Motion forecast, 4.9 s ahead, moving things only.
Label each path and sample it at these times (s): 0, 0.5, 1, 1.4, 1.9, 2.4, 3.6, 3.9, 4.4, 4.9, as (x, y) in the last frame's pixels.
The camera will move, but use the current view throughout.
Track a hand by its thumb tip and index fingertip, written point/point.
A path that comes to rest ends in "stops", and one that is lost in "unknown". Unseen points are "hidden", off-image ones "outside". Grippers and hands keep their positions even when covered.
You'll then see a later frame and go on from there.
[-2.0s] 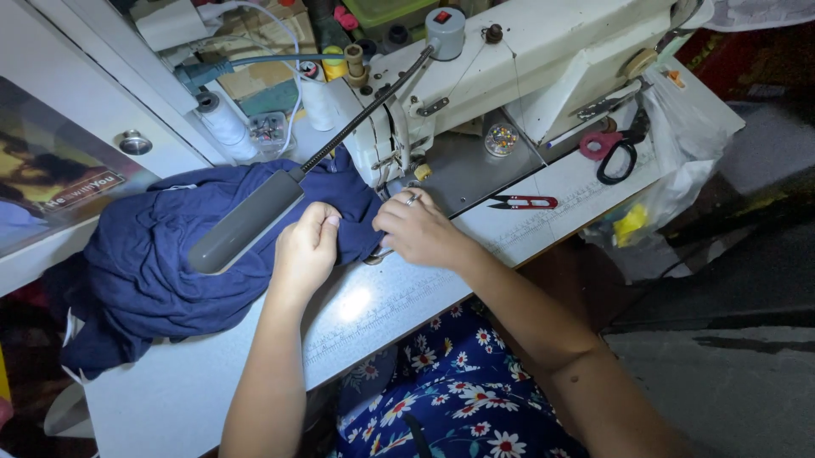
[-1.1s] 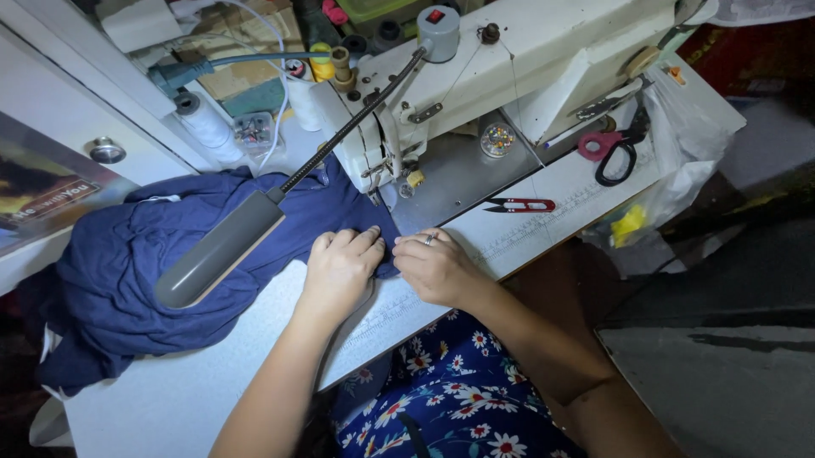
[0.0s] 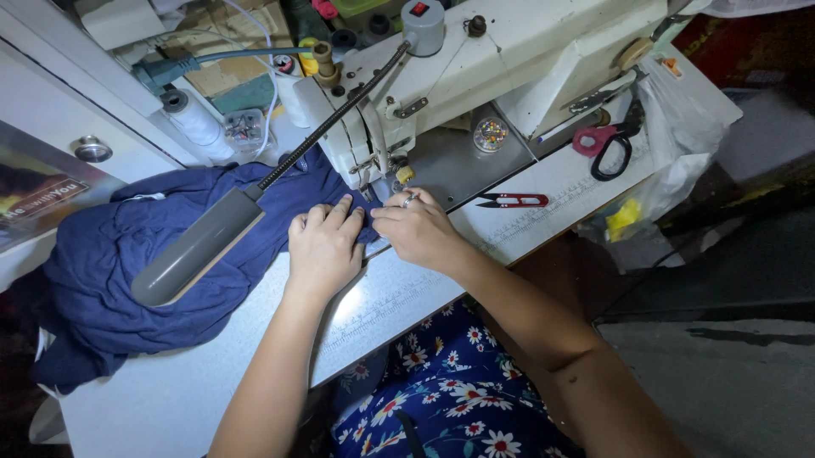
left hand: (357, 243)/(361, 213) (338, 238)/(335, 246) (340, 238)/(338, 216) (359, 259)/(357, 257) (374, 265)/(375, 247) (379, 251)/(371, 229) (315, 196)/(313, 200) (320, 206)/(324, 199) (385, 250)/(372, 219) (391, 254)/(373, 225)
right hand: (380, 225)/(376, 226) (370, 224)/(364, 225) (366, 234)/(366, 234) (390, 247)/(387, 254) (391, 245)/(388, 253) (392, 232)/(382, 233) (361, 218)/(359, 218) (385, 233)/(379, 237) (389, 235)/(387, 237) (391, 228)/(387, 230)

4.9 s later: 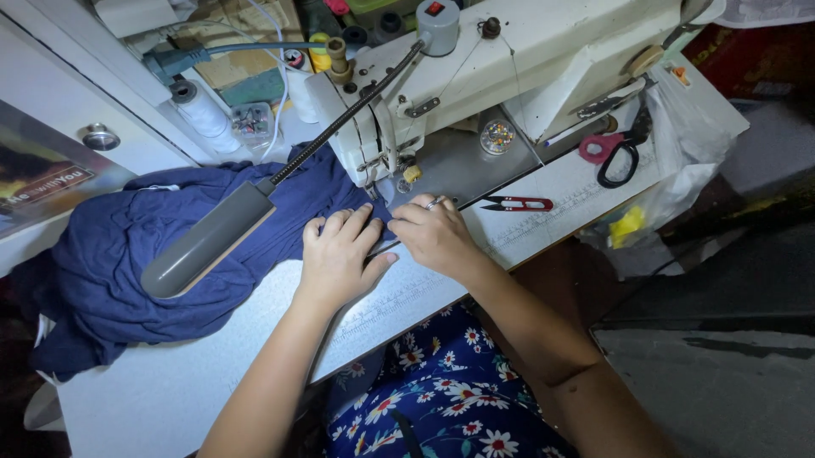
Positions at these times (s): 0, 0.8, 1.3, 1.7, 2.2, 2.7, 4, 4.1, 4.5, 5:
left hand: (396, 254)/(379, 223) (400, 250)/(391, 217) (410, 253)/(391, 213) (410, 243)/(387, 205) (409, 248)/(388, 209) (407, 255)/(391, 217) (344, 237)/(363, 217) (336, 245)/(358, 226) (341, 254)/(343, 241) (353, 251)/(348, 241)
right hand: (396, 228)/(392, 229) (592, 151)/(600, 131) (565, 145)/(589, 109) (568, 143)/(586, 112) (569, 135)/(572, 129) (571, 139)/(588, 113) outside (735, 2)/outside (732, 3)/(705, 8) (694, 64)/(689, 54)

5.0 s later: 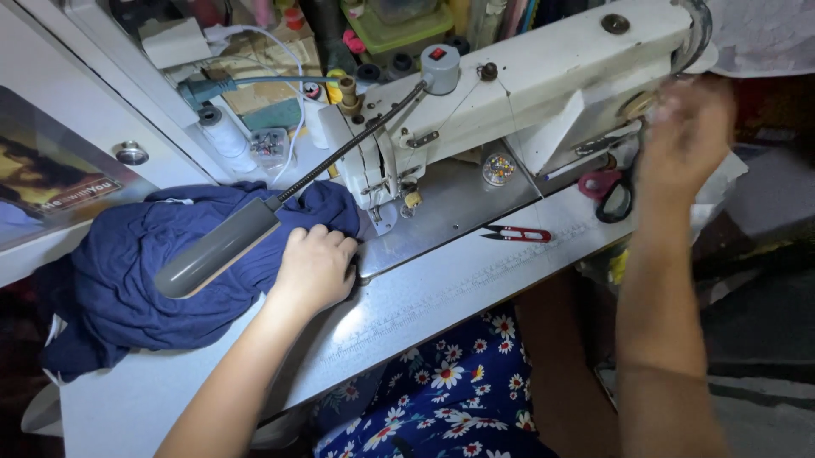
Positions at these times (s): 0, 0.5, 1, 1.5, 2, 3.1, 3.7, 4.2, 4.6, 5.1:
red thread snips: (518, 234) (512, 229) (395, 231) (380, 230) (400, 253) (393, 268) (399, 332) (361, 407) (382, 359) (333, 387)
left hand: (351, 265)/(346, 255) (344, 259)/(364, 242) (350, 236)/(348, 249) (345, 246)/(350, 250) (336, 254)/(342, 256) (337, 291)/(356, 240) (308, 321)/(327, 296) (345, 335)/(313, 336) (332, 390)/(318, 385) (332, 392)/(340, 389)
right hand: (673, 104)/(669, 94) (511, 237)/(501, 229) (386, 236)/(396, 229) (374, 238)/(384, 237) (398, 247)/(396, 238) (370, 287)/(375, 261) (373, 333)/(381, 342) (361, 382)/(360, 393) (376, 376)/(374, 357) (330, 378)/(348, 381)

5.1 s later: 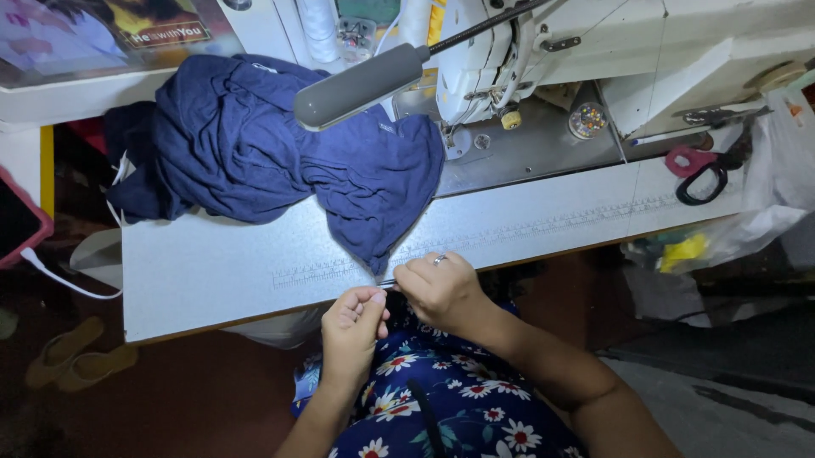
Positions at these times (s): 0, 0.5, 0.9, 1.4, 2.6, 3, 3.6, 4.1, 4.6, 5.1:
large navy blue garment: (288, 150) (289, 149) (288, 151) (291, 150) (338, 173) (338, 173) (338, 173) (287, 150) (266, 153) (181, 125)
red thread snips: (396, 284) (423, 267) (418, 272) (396, 263) (497, 199) (497, 199) (497, 199) (476, 200) (528, 185) (556, 193)
left hand: (381, 295)/(389, 294) (380, 278)/(377, 262) (382, 279)/(385, 280) (385, 290)/(389, 289) (435, 268)/(414, 226) unknown
right hand: (395, 274)/(409, 283) (419, 271)/(422, 263) (416, 274)/(418, 267) (400, 258)/(397, 261) (516, 245)/(505, 247) outside outside (499, 223)/(476, 216) (525, 197)/(515, 191) (431, 202)/(424, 200)

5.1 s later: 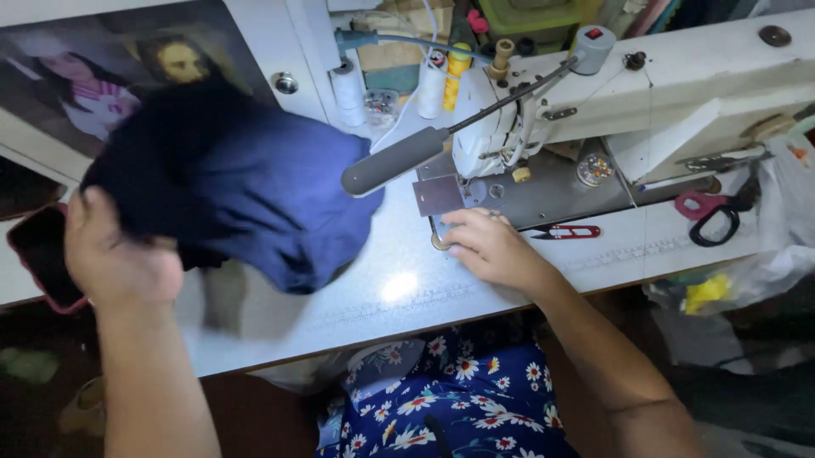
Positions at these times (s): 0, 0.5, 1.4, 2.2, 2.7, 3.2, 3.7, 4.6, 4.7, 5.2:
large navy blue garment: (236, 184) (271, 231) (179, 216) (184, 261) (287, 267) (284, 273) (267, 310) (305, 279) (313, 272) (323, 268)
left hand: (116, 180)/(112, 168) (242, 272)/(232, 277) (178, 289)/(194, 241) outside (298, 302)/(221, 261) (266, 360)/(256, 337) outside (158, 292)/(144, 274) (189, 265)/(181, 257) (270, 185)/(274, 188)
right hand: (452, 247)/(445, 245) (347, 202)/(353, 203) (67, 177)/(146, 176) (199, 238)/(244, 243) (295, 261)/(281, 256) (322, 274)/(314, 264) (321, 256)/(329, 249) (466, 245)/(449, 251) (446, 234)/(432, 239) (404, 236)/(398, 227)

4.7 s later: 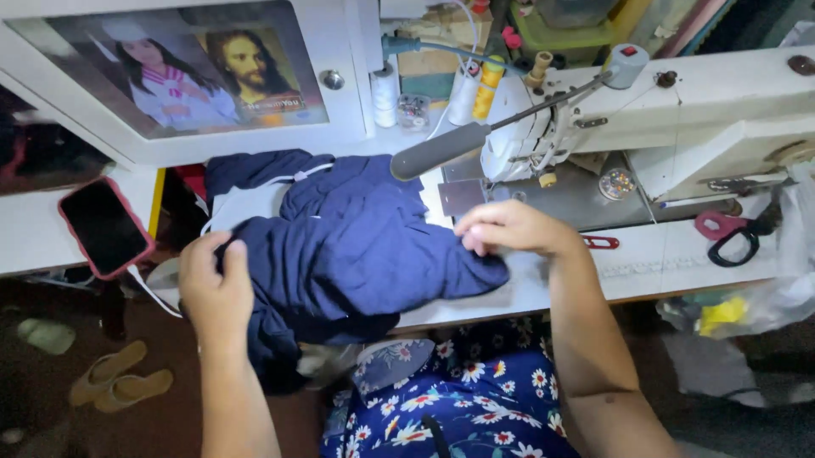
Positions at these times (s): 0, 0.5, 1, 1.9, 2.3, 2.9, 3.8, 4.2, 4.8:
large navy blue garment: (344, 261) (354, 257) (322, 272) (334, 260) (343, 276) (172, 375) (338, 299) (362, 289) (355, 282)
small navy fabric piece: (257, 169) (257, 169) (257, 169) (257, 169) (257, 169) (257, 169) (246, 165) (336, 123) (478, 231)
left hand: (232, 244)/(226, 235) (315, 175)/(318, 178) (284, 344)/(273, 305) (211, 214)/(196, 207) (244, 253)/(247, 249) (131, 251)/(110, 239) (331, 197)/(322, 205) (327, 186)/(320, 180) (313, 159)/(301, 164)
right hand: (472, 234)/(457, 239) (432, 234)/(426, 225) (392, 335)/(398, 309) (442, 180)/(435, 198) (382, 239)/(381, 231) outside/(375, 445) (267, 149)/(273, 148) (362, 98)/(354, 93) (525, 245)/(529, 239)

